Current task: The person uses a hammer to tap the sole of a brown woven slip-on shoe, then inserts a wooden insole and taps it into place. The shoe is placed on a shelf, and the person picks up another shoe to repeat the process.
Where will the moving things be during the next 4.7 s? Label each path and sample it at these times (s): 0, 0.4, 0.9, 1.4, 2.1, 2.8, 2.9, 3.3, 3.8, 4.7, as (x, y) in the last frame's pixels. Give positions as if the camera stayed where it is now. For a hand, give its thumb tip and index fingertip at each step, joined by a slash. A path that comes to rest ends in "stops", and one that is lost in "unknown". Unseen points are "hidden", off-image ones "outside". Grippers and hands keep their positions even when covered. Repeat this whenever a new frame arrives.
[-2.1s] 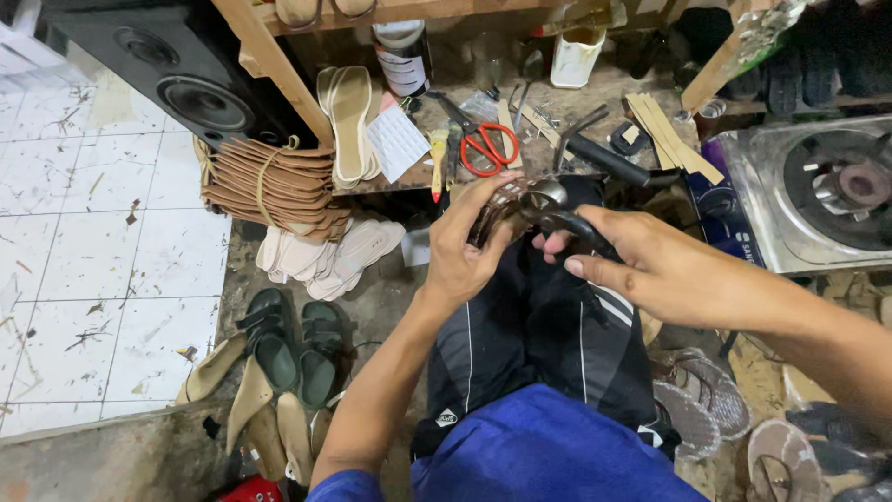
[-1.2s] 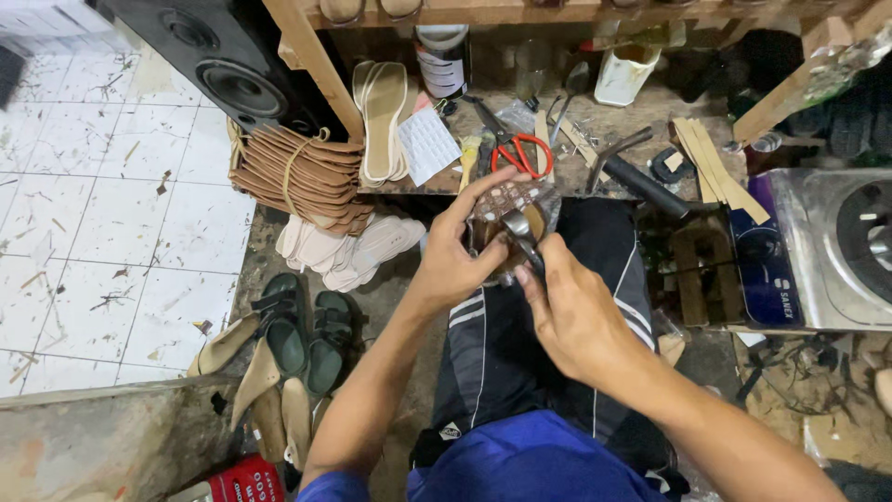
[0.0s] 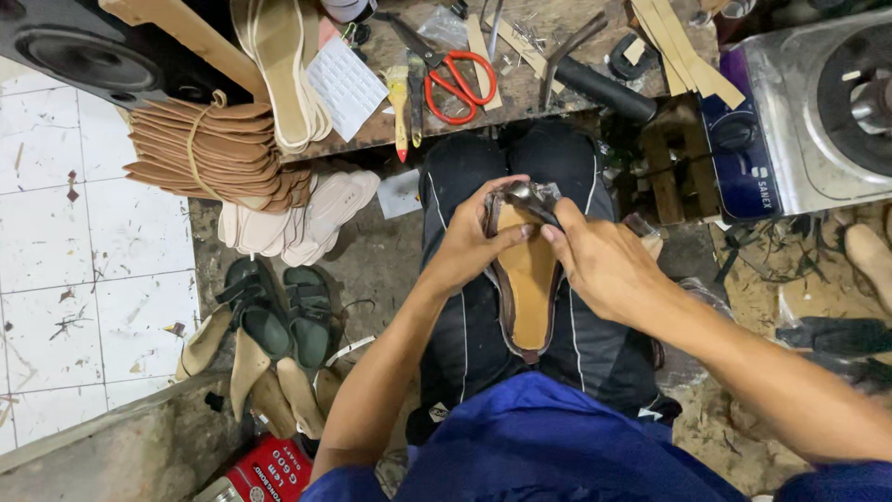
brown woven shoe on wooden last: (527, 276) (517, 268) (522, 271) (542, 277) (485, 197) (486, 223) (507, 260) (533, 352) (535, 350) (534, 359)
black metal pincers: (538, 208) (517, 200) (523, 342) (594, 403) stops
left hand: (528, 232)/(526, 181) (521, 228)/(515, 180) (522, 249)/(513, 195) (518, 257)/(471, 161) (447, 187)/(464, 169) (466, 228)/(465, 201) (496, 280)/(485, 238) (515, 381)/(497, 312) (484, 319)/(482, 320) (481, 317)/(475, 326)
right hand: (553, 229)/(568, 224) (545, 243)/(559, 230) (554, 332)/(562, 326) (624, 289)/(583, 274) (603, 286)/(594, 252) (561, 309)/(568, 251) (582, 285)/(576, 244) (584, 308)/(589, 312) (586, 309)/(597, 308) (585, 309)/(592, 306)

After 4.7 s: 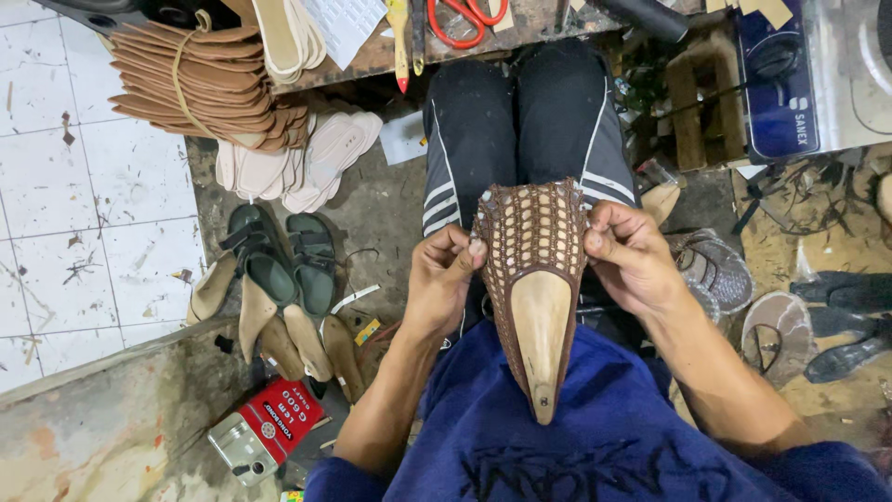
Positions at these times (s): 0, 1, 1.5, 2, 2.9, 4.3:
brown woven shoe on wooden last: (534, 287) (563, 372) (534, 320) (547, 265) hidden (537, 195)
left hand: (480, 244)/(473, 254) (467, 416)/(480, 415) (440, 329)/(460, 322) (473, 243)/(471, 241) (524, 275)/(510, 251) (459, 167)/(448, 126)
right hand: (590, 236)/(597, 233) (636, 486)/(632, 466) (623, 402)/(596, 363) (631, 247)/(618, 189) (690, 401)/(617, 301) (607, 219)/(566, 200)

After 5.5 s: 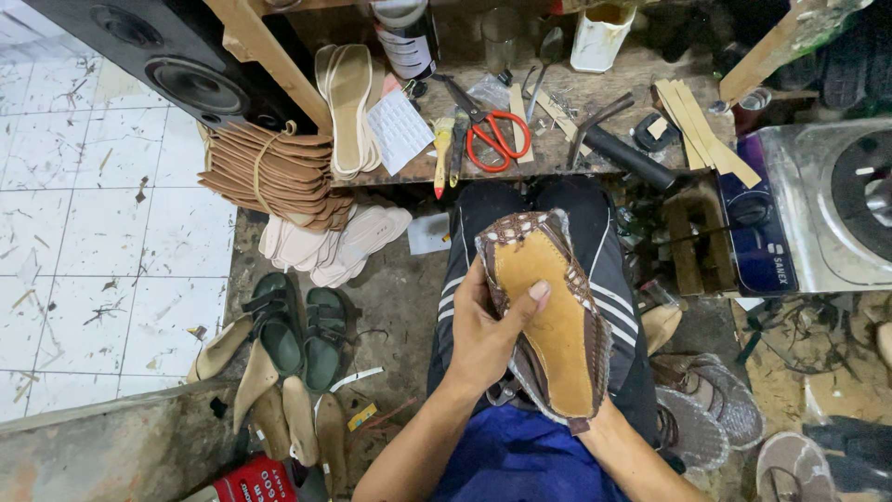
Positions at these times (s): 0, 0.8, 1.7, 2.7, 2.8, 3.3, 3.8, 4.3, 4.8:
brown woven shoe on wooden last: (546, 318) (567, 196) (579, 203) (578, 208) (579, 210) (582, 216) (583, 213) (579, 226) (576, 230)
black metal pincers: (505, 395) (492, 384) (580, 301) (631, 234) (629, 232) (598, 295) (594, 287) (609, 261) (606, 242)
left hand: (541, 290)/(528, 248) (586, 208)/(589, 150) (598, 211)/(611, 166) (605, 214)/(620, 164) (602, 215)/(617, 167) (595, 225)/(616, 173) (599, 226)/(617, 167) (598, 233)/(610, 178) (595, 233)/(609, 180)
right hand: (561, 324)/(538, 306) (517, 379)/(525, 366) (632, 249)/(612, 259) (621, 199)/(646, 186) (620, 199)/(645, 191) (628, 270)/(621, 269) (616, 241)/(602, 251) (617, 252)/(630, 247) (614, 255)/(636, 242)

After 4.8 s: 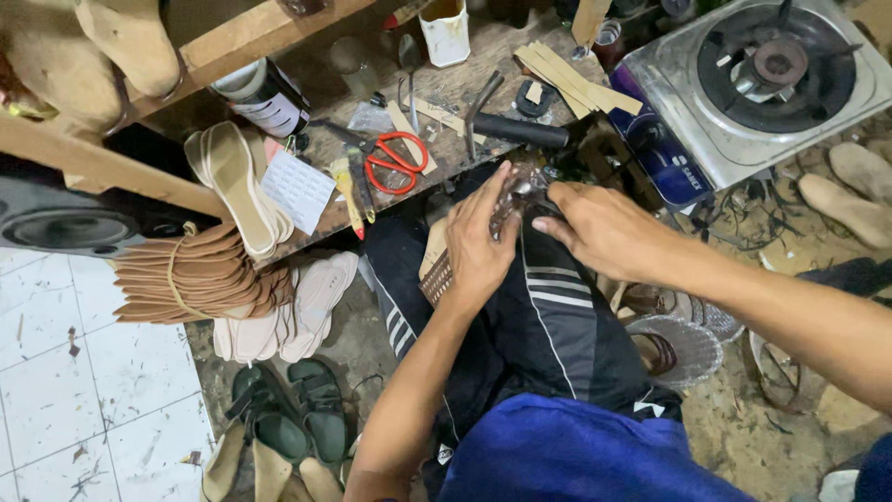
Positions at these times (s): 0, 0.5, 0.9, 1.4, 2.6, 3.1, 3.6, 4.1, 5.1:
brown woven shoe on wooden last: (499, 220) (496, 212) (493, 204) (509, 220) (514, 248) (536, 210) (540, 229) (537, 247) (522, 264)
black metal pincers: (541, 206) (537, 202) (534, 218) (538, 202) (543, 214) (575, 185) (572, 229) (553, 236) (548, 239)
left hand: (518, 216)/(507, 164) (504, 214)/(502, 156) (494, 214)/(489, 162) (499, 205)/(496, 168) (513, 187)/(519, 166) (532, 201)/(533, 171) (531, 210)/(532, 177) (533, 214)/(535, 180) (529, 210)/(536, 190)
right hand: (543, 230)/(558, 209) (564, 233)/(558, 214) (543, 225)/(550, 205) (568, 220)/(564, 200) (564, 224)/(566, 207) (546, 202)/(569, 181) (604, 251)/(596, 230) (588, 255)/(590, 236) (562, 254)/(579, 239)

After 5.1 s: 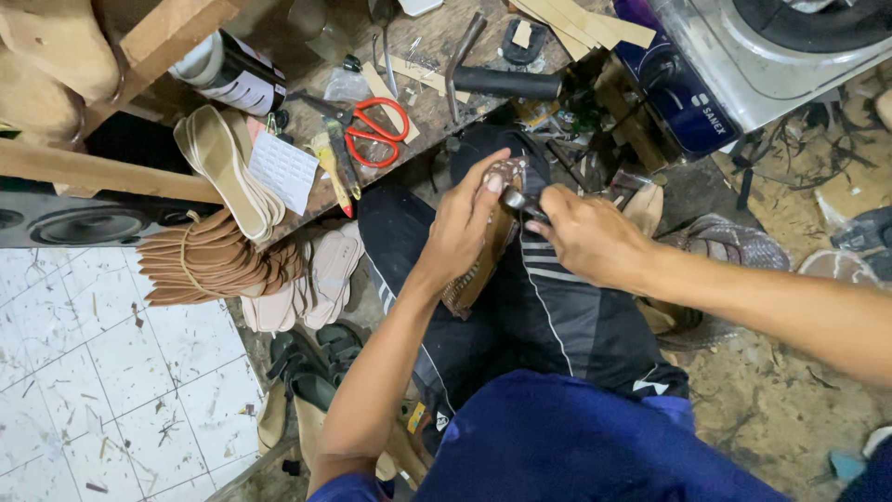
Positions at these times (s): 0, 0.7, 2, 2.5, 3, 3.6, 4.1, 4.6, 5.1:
brown woven shoe on wooden last: (488, 244) (491, 247) (473, 250) (480, 261) (487, 254) (490, 263) (490, 264) (486, 267) (478, 266)
black metal pincers: (530, 208) (540, 199) (553, 370) stops
black-handled cobbler hammer: (499, 82) (499, 82) (517, 90) (510, 215) (700, 292) (504, 181) (630, 193) (582, 210) (545, 229)
left hand: (490, 185)/(501, 159) (498, 178)/(506, 156) (443, 201)/(454, 174) (475, 212)/(462, 170) (482, 213)/(471, 173) (478, 212)/(461, 174) (481, 220)/(466, 178) (484, 228)/(471, 184) (478, 232)/(464, 180)
right hand: (534, 229)/(552, 212) (536, 220)/(541, 223) (502, 142)/(513, 129) (515, 235)/(510, 219) (599, 295)/(559, 248) (488, 201)/(507, 179) (549, 231)/(561, 193) (533, 235)/(537, 197) (516, 251)/(517, 224)

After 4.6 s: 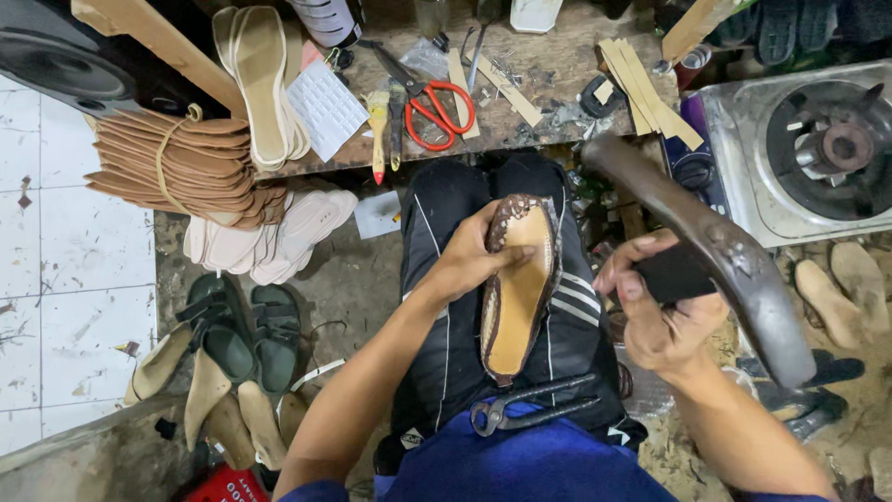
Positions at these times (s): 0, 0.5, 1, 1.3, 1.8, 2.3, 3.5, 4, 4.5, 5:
brown woven shoe on wooden last: (517, 289) (514, 285) (513, 288) (515, 288) (514, 290) (510, 292) (504, 278) (481, 181) (487, 245) (514, 284)
black metal pincers: (530, 406) (530, 406) (530, 406) (530, 406) (530, 406) (530, 406) (530, 406) (530, 406) (524, 364) (513, 355)
black-handled cobbler hammer: (683, 272) (611, 278) (592, 266) (600, 265) (585, 264) (569, 257) (547, 124) (560, 143) stops
left hand: (533, 253)/(529, 208) (530, 255)/(527, 202) (530, 254)/(525, 207) (529, 256)/(522, 205) (527, 258)/(524, 214) (528, 258)/(523, 216) (517, 249)/(513, 215) (440, 179)/(415, 145) (437, 287)/(427, 247) (460, 342)/(460, 314)
right hand: (629, 277)/(645, 246) (576, 285)/(585, 262) (567, 276)/(573, 262) (572, 277)/(577, 262) (561, 270)/(565, 248) (562, 275)/(563, 259) (552, 132)/(566, 104) (517, 391)/(510, 355) (521, 393)/(519, 381) (505, 402)/(498, 374)

